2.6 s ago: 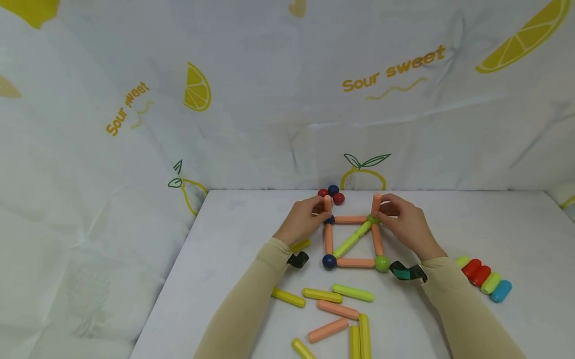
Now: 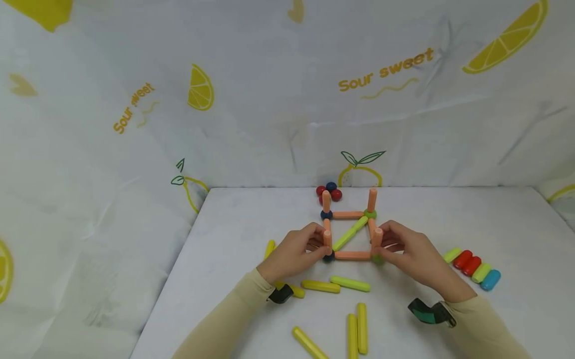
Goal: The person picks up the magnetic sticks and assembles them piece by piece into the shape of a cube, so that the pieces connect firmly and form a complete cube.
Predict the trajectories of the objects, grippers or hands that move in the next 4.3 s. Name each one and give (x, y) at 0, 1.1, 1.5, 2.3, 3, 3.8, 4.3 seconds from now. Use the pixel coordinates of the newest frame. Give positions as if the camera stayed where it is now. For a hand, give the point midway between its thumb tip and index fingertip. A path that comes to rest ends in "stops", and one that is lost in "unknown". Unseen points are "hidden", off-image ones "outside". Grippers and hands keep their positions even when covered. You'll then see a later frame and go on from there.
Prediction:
magnetic stick cube frame: (350, 235) (350, 235) (350, 236) (338, 236) (330, 235) stops
pink magnetic stick: (326, 201) (326, 201) (326, 201) (315, 202) (306, 200) stops
pink magnetic stick: (372, 199) (372, 199) (372, 199) (361, 202) (352, 200) stops
pink magnetic stick: (327, 241) (326, 241) (327, 241) (312, 242) (304, 243) stops
pink magnetic stick: (376, 240) (381, 241) (379, 243) (366, 245) (356, 247) stops
left hand: (336, 247) (337, 250) (337, 251) (323, 254) (303, 241) (295, 246) (297, 244)
right hand: (382, 246) (383, 246) (381, 249) (369, 255) (364, 256) (362, 193) (347, 193)

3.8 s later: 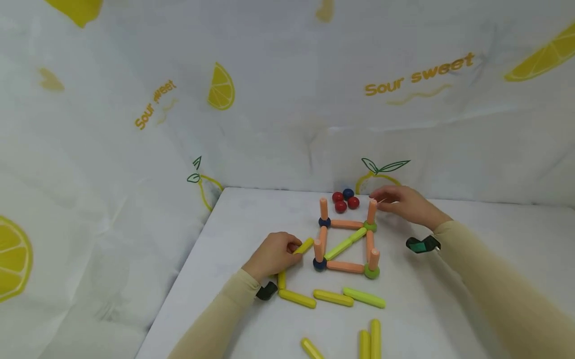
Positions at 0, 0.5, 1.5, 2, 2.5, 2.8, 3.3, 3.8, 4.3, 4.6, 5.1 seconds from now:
yellow magnetic stick: (303, 248) (304, 246) (299, 234) (329, 237) (339, 236) (346, 238) (355, 233) (358, 233) (356, 236) (355, 236) (349, 238)
red magnetic ball: (353, 202) (354, 202) (395, 199) (374, 226) (370, 236) (378, 241) (389, 237) (391, 237) (390, 238) (388, 239) (382, 241)
red magnetic ball: (341, 206) (341, 206) (341, 206) (341, 206) (341, 206) (341, 206) (341, 206) (341, 206) (335, 207) (329, 206) (295, 212)
left hand: (308, 253) (310, 251) (305, 239) (335, 240) (344, 240) (352, 242) (321, 192) (343, 202) (344, 207) (336, 210) (307, 215)
right hand: (381, 202) (365, 201) (399, 202) (381, 229) (374, 239) (372, 241) (377, 241) (380, 240) (379, 242) (377, 243) (372, 245)

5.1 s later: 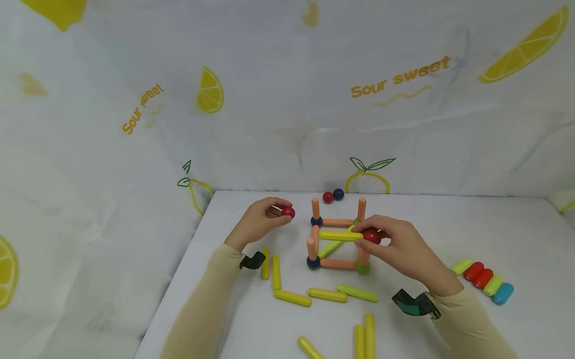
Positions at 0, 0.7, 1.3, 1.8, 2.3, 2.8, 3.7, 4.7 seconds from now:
red magnetic ball: (287, 212) (311, 232) stops
short lime green magnetic stick: (492, 285) (492, 285) (492, 285) (492, 285) (492, 285) (492, 285) (496, 283) (477, 298)
left hand: (299, 215) (321, 234) (320, 239) (321, 240) (321, 239) (321, 237) (365, 299) (355, 302)
right hand: (363, 240) (362, 239) (366, 243) (369, 241) (369, 241) (370, 240) (491, 276) (484, 305)

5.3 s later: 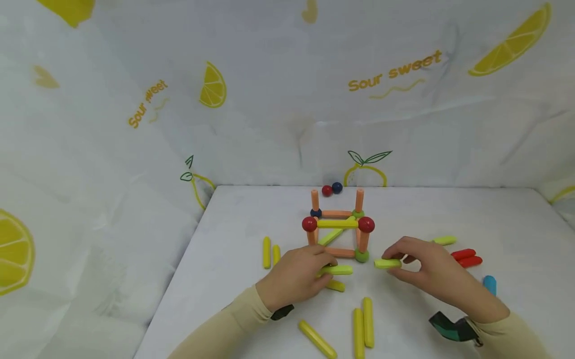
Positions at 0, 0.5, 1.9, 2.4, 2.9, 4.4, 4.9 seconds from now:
long lime green magnetic stick: (334, 270) (336, 270) (342, 247) (348, 244) (346, 240) (328, 240) (328, 240)
short lime green magnetic stick: (387, 263) (368, 268) (358, 246) (357, 241) (354, 237) (349, 235) (349, 235)
left hand: (342, 273) (342, 273) (345, 253) (355, 249) (353, 246) (321, 220) (321, 225)
right hand: (395, 270) (373, 275) (368, 251) (376, 243) (367, 231) (362, 231) (361, 232)

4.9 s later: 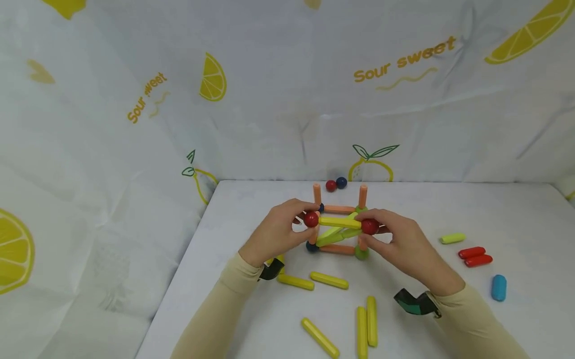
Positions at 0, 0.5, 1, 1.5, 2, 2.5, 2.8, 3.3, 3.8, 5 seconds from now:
pink magnetic stick: (317, 194) (317, 194) (317, 194) (317, 194) (334, 189) (352, 194) stops
pink magnetic stick: (363, 195) (363, 195) (363, 195) (363, 195) (377, 210) (367, 234) (357, 235) stops
pink magnetic stick: (313, 236) (312, 238) (313, 237) (313, 236) (307, 221) (306, 199) hidden hidden hidden hidden
pink magnetic stick: (364, 242) (363, 243) (365, 242) (366, 241) (349, 251) (313, 242) (304, 238) stops
yellow magnetic stick: (340, 222) (340, 224) (340, 224) (340, 225) (328, 220) (307, 206) (299, 202) (299, 194) stops
red magnetic ball: (369, 226) (369, 226) (369, 226) (370, 226) (352, 236) (311, 228) (302, 224) stops
red magnetic ball: (311, 218) (311, 222) (310, 222) (311, 222) (305, 206) (304, 186) (300, 183) stops
long lime green magnetic stick: (332, 237) (332, 237) (332, 237) (332, 237) (321, 233) hidden hidden hidden hidden hidden
short lime green magnetic stick: (353, 232) (353, 232) (353, 232) (353, 232) (338, 235) hidden hidden hidden hidden hidden
yellow magnetic stick: (296, 281) (296, 281) (296, 281) (296, 281) (296, 281) (296, 281) (296, 281) (296, 281) (297, 282) (326, 262)
dark blue magnetic ball: (341, 182) (341, 182) (341, 182) (341, 182) (341, 182) (341, 182) (341, 182) (341, 182) (341, 182) (356, 196)
left hand: (325, 222) (325, 227) (322, 224) (319, 247) (313, 236) (307, 216) (301, 214) (297, 279) (299, 287) (328, 268)
right hand: (366, 230) (365, 229) (364, 231) (381, 205) (384, 225) (374, 250) (366, 252) (372, 211) (355, 180) (365, 191)

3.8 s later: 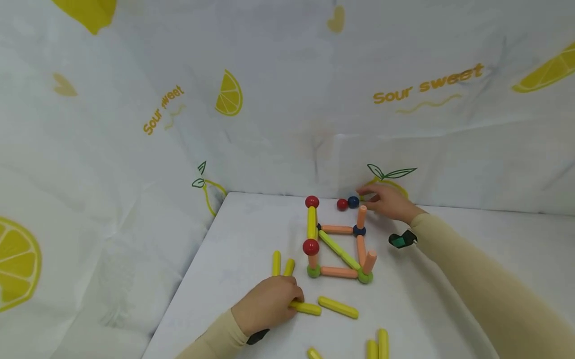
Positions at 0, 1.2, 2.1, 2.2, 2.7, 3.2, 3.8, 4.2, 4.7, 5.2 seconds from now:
yellow magnetic stick: (304, 307) (337, 292) (346, 252) (344, 246) (345, 244) (342, 246) (340, 248) stops
dark blue magnetic ball: (353, 201) (369, 219) (387, 233) (384, 238) (375, 244) (373, 247) (368, 249) stops
yellow magnetic stick: (289, 268) (289, 268) (289, 268) (289, 268) (289, 268) (289, 268) (289, 268) (289, 268) (289, 268) (303, 280)
left hand: (306, 312) (339, 298) (345, 258) (344, 251) (344, 248) (343, 250) (340, 253) (342, 251) (306, 267) (305, 285)
right hand: (367, 200) (378, 213) (395, 234) (392, 241) (380, 247) (378, 249) (372, 251) (371, 252) (442, 254) (478, 269)

